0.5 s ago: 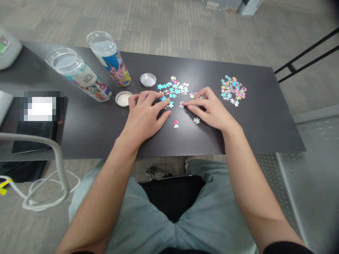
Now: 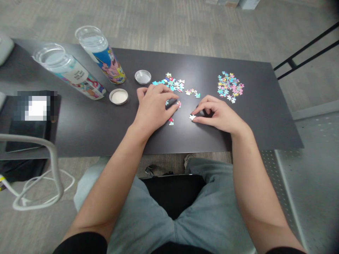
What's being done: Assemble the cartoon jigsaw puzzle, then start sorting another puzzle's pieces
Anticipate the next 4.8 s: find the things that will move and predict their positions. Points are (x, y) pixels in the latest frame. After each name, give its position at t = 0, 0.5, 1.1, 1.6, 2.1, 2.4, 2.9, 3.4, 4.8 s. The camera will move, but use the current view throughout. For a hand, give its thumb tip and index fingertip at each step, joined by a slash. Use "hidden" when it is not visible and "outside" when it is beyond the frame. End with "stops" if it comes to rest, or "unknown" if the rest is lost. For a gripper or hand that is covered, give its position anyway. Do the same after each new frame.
white puzzle piece with dark marks: (192, 117) (194, 114) (190, 110) (188, 118) (187, 118) (187, 118) (188, 119) (189, 119) (191, 118)
pink and white edge puzzle piece: (179, 104) (185, 115) (190, 119) (191, 121) (191, 120) (191, 120) (192, 120) (193, 120) (196, 118)
left hand: (177, 104)/(179, 102) (183, 116)/(186, 115) (186, 119)/(188, 119) (186, 119)/(186, 117) (185, 120)/(188, 118) (183, 120)/(186, 119) (184, 120)/(187, 120) (175, 109)/(177, 107) (165, 114)/(165, 114)
right hand: (190, 121)/(191, 116) (191, 117)/(194, 113) (187, 112)/(194, 109) (185, 119)/(190, 113) (189, 120)/(193, 112) (188, 120)/(190, 113) (189, 120)/(190, 112) (190, 120)/(191, 111) (188, 88)/(188, 88)

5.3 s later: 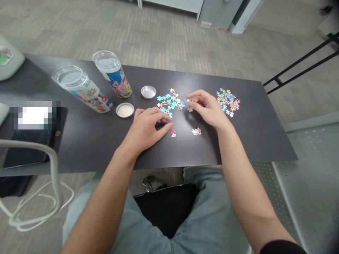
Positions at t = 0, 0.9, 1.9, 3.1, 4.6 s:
small patterned edge puzzle piece: (189, 101) (179, 127) (180, 131) stops
pale cream and pink puzzle piece: (190, 109) hidden hidden (187, 115) (187, 130)
left hand: (169, 123)/(170, 124) (173, 130)/(171, 126) (175, 136)/(175, 128) (173, 128)/(173, 123) (183, 132)/(186, 132)
right hand: (185, 105)/(186, 100) (180, 128)/(181, 124) (187, 106)/(183, 100) (189, 118)/(189, 114) (199, 115)/(199, 110)

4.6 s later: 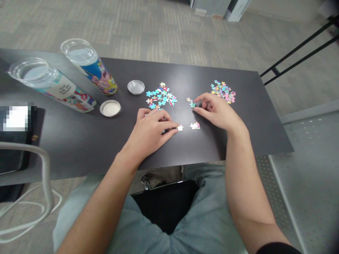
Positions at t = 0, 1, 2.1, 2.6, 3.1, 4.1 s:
pink and yellow patterned puzzle piece: (189, 100) (190, 105) (188, 107) (190, 106) (183, 118) (177, 128)
right hand: (192, 111)/(192, 105) (193, 106)/(190, 102) (184, 110)/(186, 106) (188, 110)/(190, 105) (179, 117)/(185, 113) (174, 129)/(176, 121)

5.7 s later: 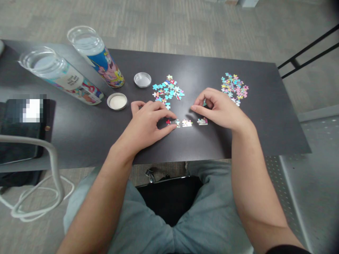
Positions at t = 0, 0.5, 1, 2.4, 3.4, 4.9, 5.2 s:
white and light blue puzzle piece: hidden (182, 95) (181, 93) (179, 95) hidden (174, 125) (174, 124)
left hand: (173, 124)/(175, 122) (172, 127)/(171, 127) (168, 125)/(167, 122) (157, 118)/(159, 120) (174, 124)/(176, 116) (174, 131)/(174, 124) (175, 130)/(174, 124)
right hand: (189, 109)/(196, 110) (185, 100)/(181, 94) (185, 96)/(179, 89) (181, 97)/(183, 94) (164, 123)/(168, 104) (178, 125)/(176, 112) (178, 125)/(175, 111)

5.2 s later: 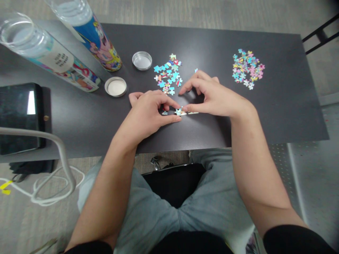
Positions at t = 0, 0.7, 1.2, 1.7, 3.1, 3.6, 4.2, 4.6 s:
white and yellow puzzle piece: (173, 57) (173, 57) (173, 57) (173, 57) (174, 61) (173, 60) (174, 61) (176, 64)
left hand: (180, 118)/(178, 111) (180, 108)/(178, 111) (179, 112)/(176, 109) (168, 108)/(170, 108) (154, 104)/(159, 106) (157, 103)/(161, 105) stops
right hand: (183, 112)/(180, 97) (183, 110)/(180, 97) (194, 87)/(196, 82) (192, 84)/(192, 81) (176, 64)/(175, 62) (175, 65)/(176, 63) (176, 67)/(173, 63) (177, 69)/(178, 66)

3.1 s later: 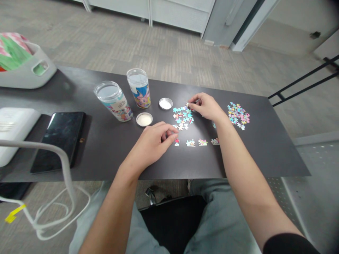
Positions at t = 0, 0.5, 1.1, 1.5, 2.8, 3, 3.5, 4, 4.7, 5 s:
white and yellow puzzle piece: (188, 104) (188, 104) (188, 105) (189, 106) (190, 107) (191, 107) (193, 111) (200, 141) stops
left hand: (177, 135)/(179, 136) (179, 135)/(180, 136) (179, 135)/(182, 135) (178, 135)/(181, 134) (179, 135)/(180, 134) (178, 135)/(180, 134) (182, 140)/(183, 136) (190, 144)/(191, 141) stops
right hand: (188, 106)/(188, 105) (187, 106)/(189, 105) (188, 108)/(186, 105) (189, 109)/(190, 107) (188, 110)/(189, 106) (187, 111)/(193, 108) (191, 112)/(194, 109) (198, 142)/(200, 136) (196, 144)/(198, 137) (195, 142)/(199, 136)

